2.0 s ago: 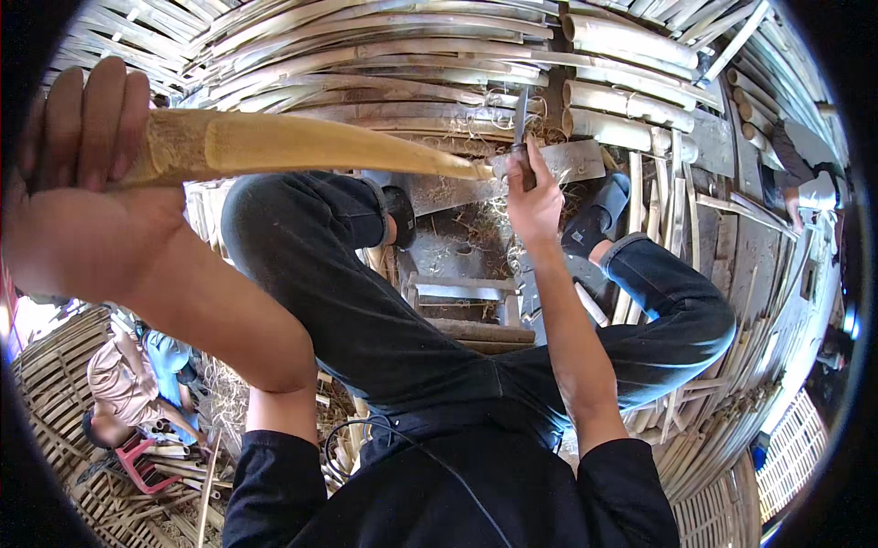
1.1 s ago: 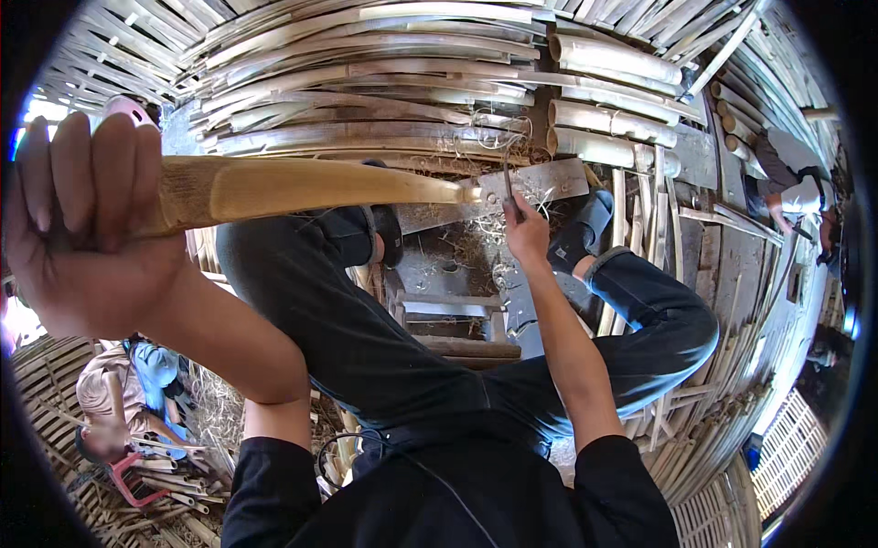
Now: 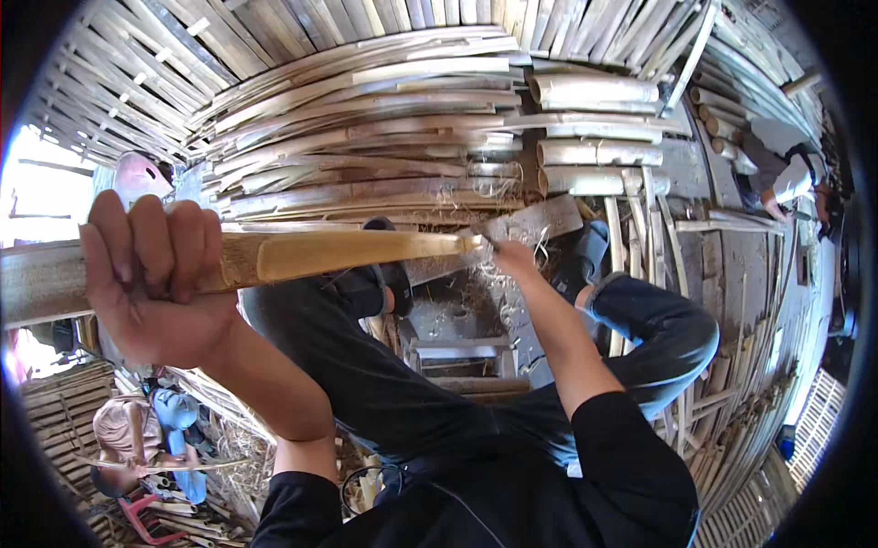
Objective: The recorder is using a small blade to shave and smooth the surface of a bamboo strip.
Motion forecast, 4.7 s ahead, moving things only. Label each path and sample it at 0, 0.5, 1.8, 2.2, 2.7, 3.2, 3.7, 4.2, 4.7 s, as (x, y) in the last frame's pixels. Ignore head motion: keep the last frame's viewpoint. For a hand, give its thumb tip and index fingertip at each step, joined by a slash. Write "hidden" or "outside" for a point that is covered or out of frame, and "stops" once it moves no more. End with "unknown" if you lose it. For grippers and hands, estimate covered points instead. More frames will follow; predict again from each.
long bamboo strip: (288, 255) (286, 271) (267, 299) (263, 312) (269, 308) (272, 287) (277, 293) (265, 245) (288, 257)
small curved knife: (486, 238) (484, 240) (443, 258) (456, 256) (458, 245) (489, 256) (499, 243) (501, 250) (488, 252)
left hand: (84, 239)/(122, 278) (72, 287)/(121, 314) (104, 399)/(146, 363) (108, 411)/(147, 375) (114, 414)/(145, 375) (96, 330)/(137, 335) (120, 360)/(147, 341) (104, 224)/(133, 251) (103, 237)/(137, 267)
right hand: (498, 257)/(498, 255) (483, 251)/(486, 244) (458, 288)/(459, 257) (471, 284)/(473, 258) (467, 274)/(468, 248) (487, 264)/(489, 257) (503, 253)/(502, 249) (497, 267)/(505, 257) (484, 267)/(491, 258)

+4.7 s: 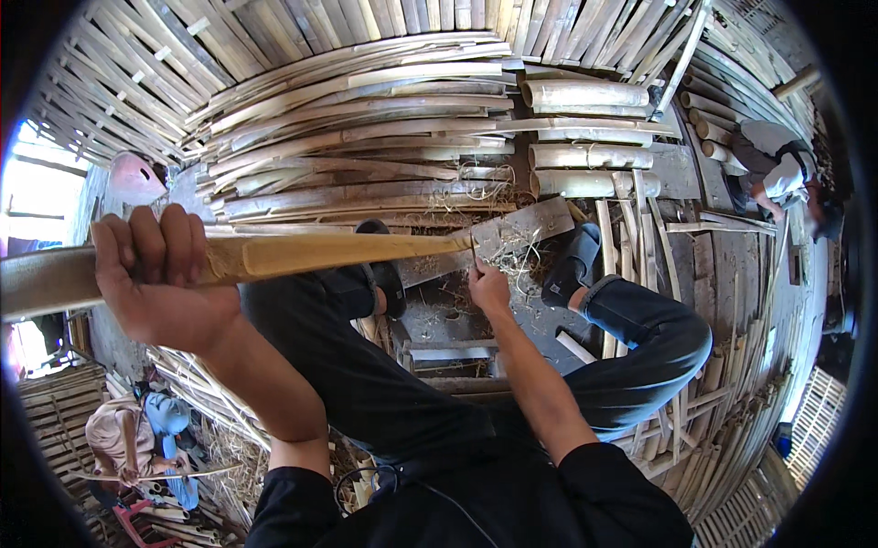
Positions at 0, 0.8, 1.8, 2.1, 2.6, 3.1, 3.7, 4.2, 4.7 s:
long bamboo strip: (279, 255) (271, 243) (264, 239) (266, 238) (257, 231) (260, 235) (257, 235) (272, 222) (251, 216)
left hand: (95, 233)/(128, 265) (87, 220)/(111, 257) (100, 221)/(112, 248) (97, 207)/(119, 242) (102, 198)/(121, 231) (81, 218)/(120, 235) (77, 219)/(117, 229) (83, 202)/(121, 218) (96, 191)/(123, 208)
right hand: (471, 269)/(477, 260) (457, 261)/(461, 249) (460, 269)/(465, 255) (463, 255)/(465, 246) (475, 267)/(479, 257) (478, 264)/(486, 253) (454, 270)/(461, 258) (479, 266)/(485, 259) (483, 254)/(480, 269)

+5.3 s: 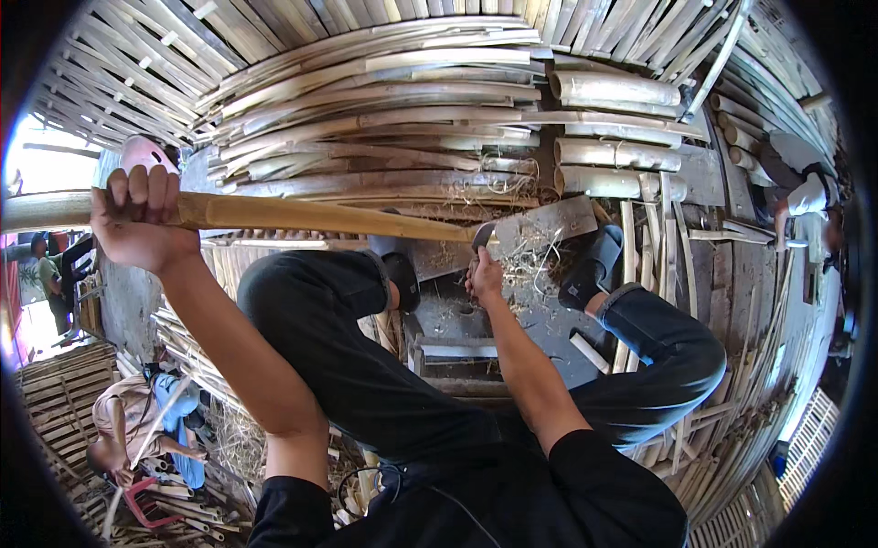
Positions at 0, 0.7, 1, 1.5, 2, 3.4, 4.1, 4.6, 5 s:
long bamboo strip: (254, 212) (242, 223) (243, 218) (238, 219) (241, 222) (230, 220) (228, 221) (220, 229) (227, 243)
small curved knife: (480, 241) (477, 250) (465, 254) (454, 236) (487, 241) (457, 230) (477, 235) (429, 236) (441, 230)
left hand: (97, 188)/(122, 206) (85, 216)/(112, 228) (87, 208)/(113, 223) (82, 215)/(108, 227) (88, 218)/(115, 228) (89, 220)/(113, 234) (102, 208)/(121, 226) (101, 216)/(120, 232) (104, 234)/(123, 250)
right hand: (481, 246)/(472, 267) (482, 257)/(482, 281) (473, 263)/(472, 284) (466, 245)/(459, 264) (488, 243)/(486, 269) (465, 237)/(464, 262) (478, 237)/(474, 257) (433, 242)/(430, 266) (440, 238)/(441, 262)

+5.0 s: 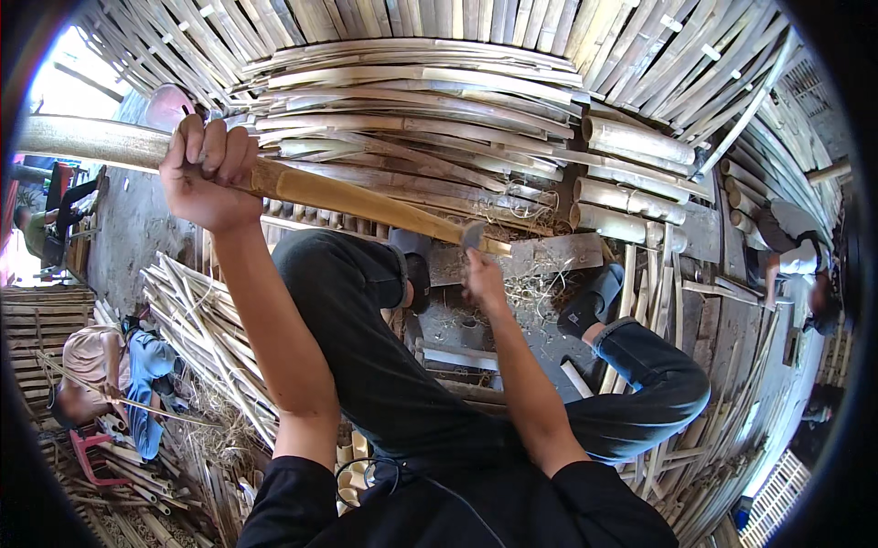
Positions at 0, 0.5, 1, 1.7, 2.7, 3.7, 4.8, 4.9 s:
long bamboo strip: (309, 188) (318, 188) (316, 192) (319, 194) stops
small curved knife: (471, 240) (476, 263) (449, 275) (469, 242) (469, 240) (447, 251) (451, 268) (426, 278)
left hand: (175, 135)/(190, 159) (170, 133)/(194, 158) (171, 135)/(194, 160) (173, 139)/(193, 162) (189, 132)/(203, 161) (164, 149)/(186, 167) stops
right hand: (469, 247)/(463, 270) (480, 275)/(470, 298) (454, 286)/(447, 311) (470, 251)/(460, 277) (468, 245)/(458, 269) (460, 269)/(452, 296) (453, 280)/(449, 301) (436, 297)/(438, 309)

